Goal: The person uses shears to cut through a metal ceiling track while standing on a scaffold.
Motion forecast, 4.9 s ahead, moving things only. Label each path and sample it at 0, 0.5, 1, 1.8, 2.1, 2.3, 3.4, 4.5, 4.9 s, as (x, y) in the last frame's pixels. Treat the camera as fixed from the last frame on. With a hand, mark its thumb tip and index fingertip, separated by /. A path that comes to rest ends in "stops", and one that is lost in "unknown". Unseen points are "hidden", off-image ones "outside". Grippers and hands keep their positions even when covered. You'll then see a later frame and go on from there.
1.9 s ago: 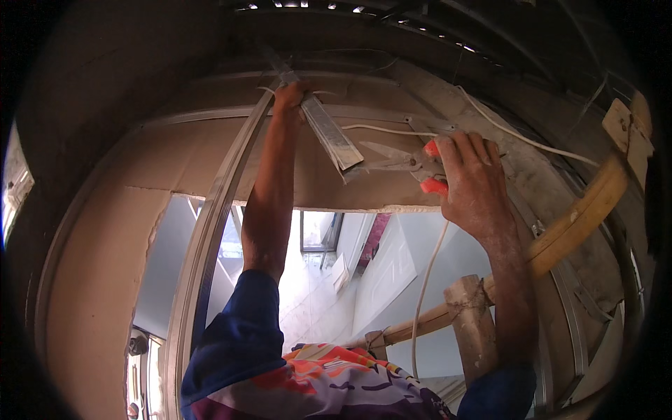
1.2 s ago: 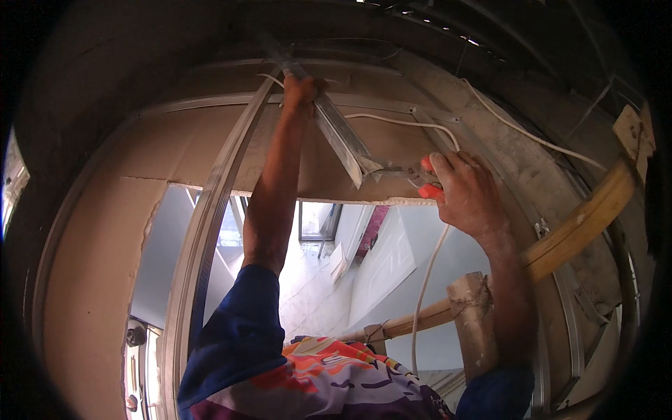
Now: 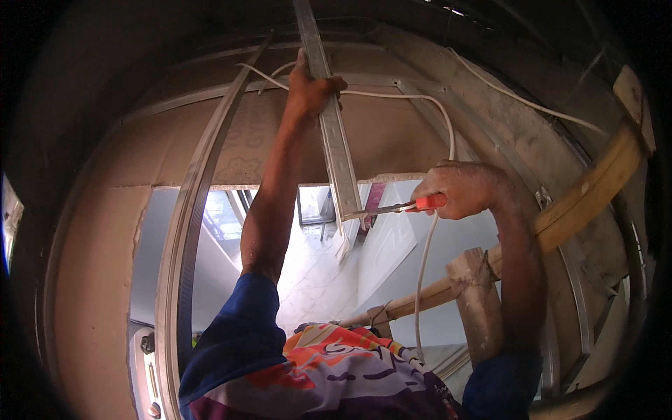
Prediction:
silver metal ceiling track: (323, 86) (272, 54) (272, 71) (282, 88) (290, 89) (304, 60) (334, 23) outside outside
red-handled metal shears: (405, 207) (376, 151) (375, 159) (385, 147) (394, 142) (408, 118) (458, 94) (551, 61) (489, 55)
left hand: (341, 81)/(325, 54) (263, 41)/(279, 41) (265, 51)/(276, 51) (273, 64)/(276, 70) (279, 64)/(284, 67) (282, 40)/(281, 37) (322, 4)/(288, 23) outside outside
right hand: (446, 212)/(429, 207) (405, 167)/(407, 128) (398, 170)/(397, 144) (413, 167)/(401, 139) (416, 164)/(406, 142) (415, 154)/(410, 136) (441, 124)/(464, 96) (516, 59)/(507, 53) (464, 84)/(483, 69)

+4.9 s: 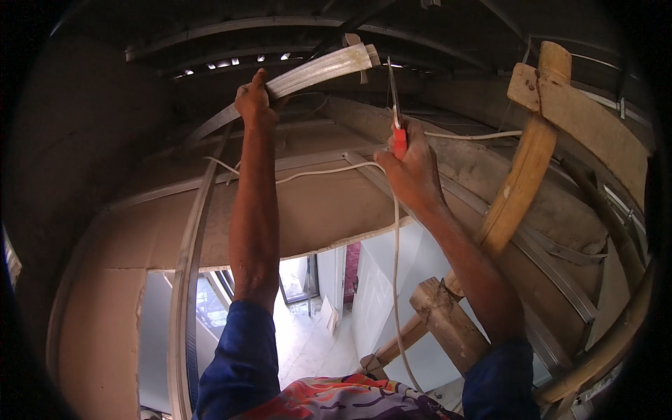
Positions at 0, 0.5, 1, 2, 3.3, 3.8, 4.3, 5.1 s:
silver metal ceiling track: (273, 90) (277, 93) (268, 96) (274, 106) (204, 45) hidden hidden (280, 39)
red-handled metal shears: (398, 121) (373, 106) (418, 79) (383, 109) (424, 98) (370, 74) (315, 84) (358, 39)
left hand: (263, 69)/(262, 79) (278, 86)/(274, 81) (295, 68)/(282, 76) (328, 99)/(322, 78) outside unknown
right hand: (381, 152)/(396, 133) (366, 130)/(380, 114) (412, 108)/(425, 94) (373, 145)/(394, 126) (407, 97)/(411, 105) (356, 101)/(376, 88) (318, 106)/(333, 79) (362, 34)/(390, 22)

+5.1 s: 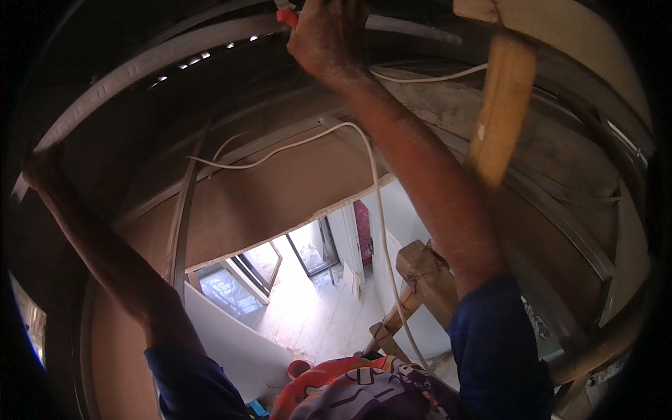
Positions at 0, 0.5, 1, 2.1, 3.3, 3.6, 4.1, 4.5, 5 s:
silver metal ceiling track: (231, 31) (256, 82) (242, 38) (294, 53) (289, 178) (301, 205) (289, 235) (273, 230) (286, 228)
red-handled metal shears: (286, 14) (286, 42) (283, 75) (336, 65) (382, 103) (379, 120) (360, 159) (331, 192) (335, 194)
left hand: (64, 141)/(50, 138) (92, 170)/(74, 162) (42, 187)/(46, 182) (58, 168)/(59, 165) (220, 200)/(223, 200) (242, 221)/(244, 219) (194, 268)/(196, 263) (200, 265)/(193, 246) (177, 293)/(189, 277)
right hand: (288, 8)/outside (304, 70)/(319, 35) (307, 91)/(311, 64) (337, 63)/(363, 41) (408, 115)/(391, 87) (413, 135)/(389, 100) (395, 187)/(365, 141) (365, 195)/(339, 173) (361, 203)/(337, 183)

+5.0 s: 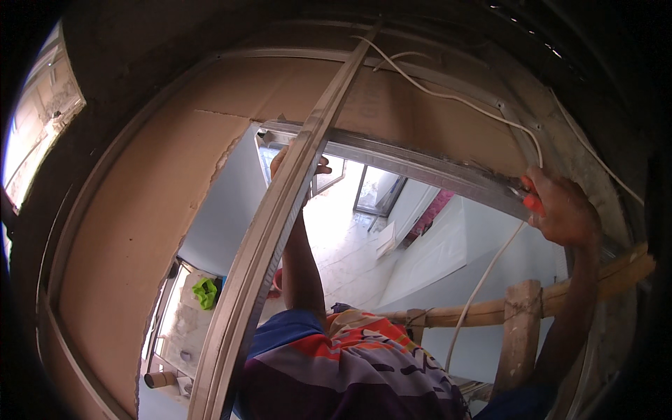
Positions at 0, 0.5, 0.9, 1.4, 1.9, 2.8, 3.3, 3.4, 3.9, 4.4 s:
silver metal ceiling track: (446, 174) (439, 178) (537, 216) (505, 230) (453, 249) (418, 236) (388, 160) (391, 152) (408, 149) (367, 167)
red-handled metal shears: (523, 190) (514, 196) (474, 185) (450, 218) (461, 203) (426, 215) (405, 149) (420, 126) (516, 79) (518, 95)
left hand: (280, 155)/(304, 147) (288, 153)/(299, 143) (300, 135)/(280, 128) (271, 169)/(260, 163) (229, 208)/(235, 205) (206, 266)/(212, 269) (216, 289)/(222, 289) (224, 287)/(230, 287) (231, 278)/(237, 260) (249, 254)/(253, 230)
right hand: (536, 217)/(531, 183) (536, 221)/(531, 190) (497, 198)/(507, 175) (470, 230)/(483, 209) (439, 252)/(437, 223) (403, 255)/(403, 235) (421, 137)/(413, 125) (440, 119)/(429, 104) (516, 69)/(514, 64) (519, 88)/(516, 78)

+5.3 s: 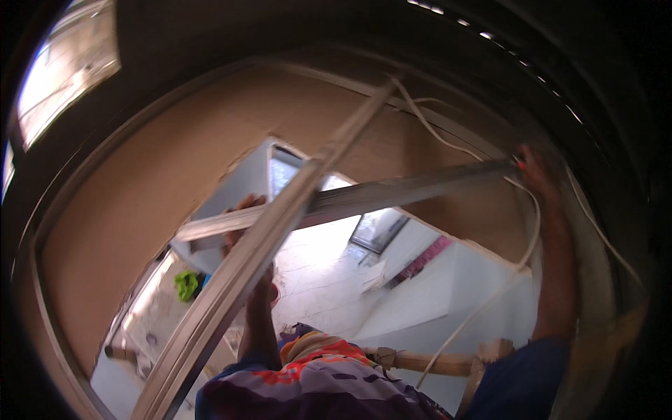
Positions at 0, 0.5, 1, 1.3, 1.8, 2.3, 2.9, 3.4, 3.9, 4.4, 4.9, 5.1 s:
silver metal ceiling track: (383, 193) (442, 177) (441, 175) (444, 174) (415, 173) (367, 190) (357, 188) (361, 181) (370, 182) (367, 181) (367, 182) (373, 180)
red-handled metal shears: (519, 161) (508, 158) (505, 158) (505, 157) (483, 153) (486, 163) (488, 162) (485, 160) (477, 157) stops
left hand: (230, 244)/(232, 207) (218, 221)/(216, 190) (230, 211)/(216, 200) (229, 214)/(214, 196) (199, 220)/(195, 188) (214, 221)/(209, 201) (222, 221)/(219, 188) (216, 195)/(226, 185) (206, 201)/(209, 187) (195, 220)/(192, 187) stops
right hand: (521, 163)/(520, 146) (510, 167)/(516, 151) (509, 165)/(514, 154) (509, 163)/(516, 154) (483, 158)/(493, 151) (489, 168)/(494, 150) (489, 167)/(496, 150) (491, 166)/(492, 149) (485, 168)/(482, 148) (482, 168)/(481, 148) stops

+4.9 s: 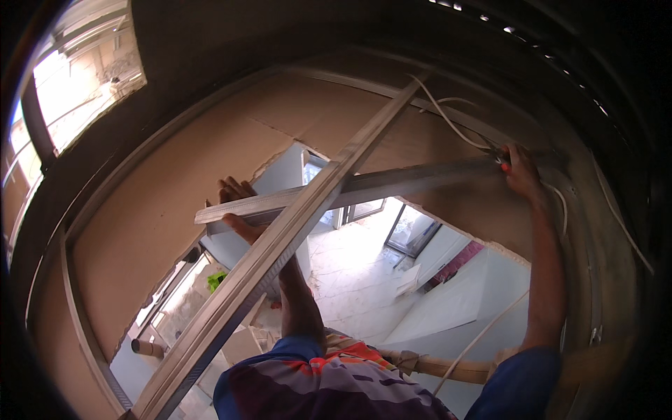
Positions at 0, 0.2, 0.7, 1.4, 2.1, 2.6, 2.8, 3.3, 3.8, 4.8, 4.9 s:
silver metal ceiling track: (388, 183) (394, 180) (414, 178) (465, 180) (523, 208) (501, 81) (520, 13) outside (359, 69) (419, 151) (427, 151)
red-handled metal shears: (501, 159) (498, 157) (496, 158) (519, 145) (619, 158) (608, 157) (613, 157) (572, 97) (535, 120) (488, 155) (485, 153)
left hand: (222, 221)/(218, 188) (219, 221)/(215, 189) (262, 226)/(242, 206) (284, 268)/(297, 247) (370, 288)/(391, 256) (230, 18)/outside unknown
right hand: (509, 165)/(507, 146) (506, 164)/(506, 145) (502, 166)/(505, 151) (524, 152)/(536, 134) (613, 151)/(623, 151) (600, 155)/(617, 159) (604, 153)/(625, 158) (567, 105)/(588, 84) (538, 147)/(538, 109) (512, 200)/(499, 160) (500, 194)/(489, 157)

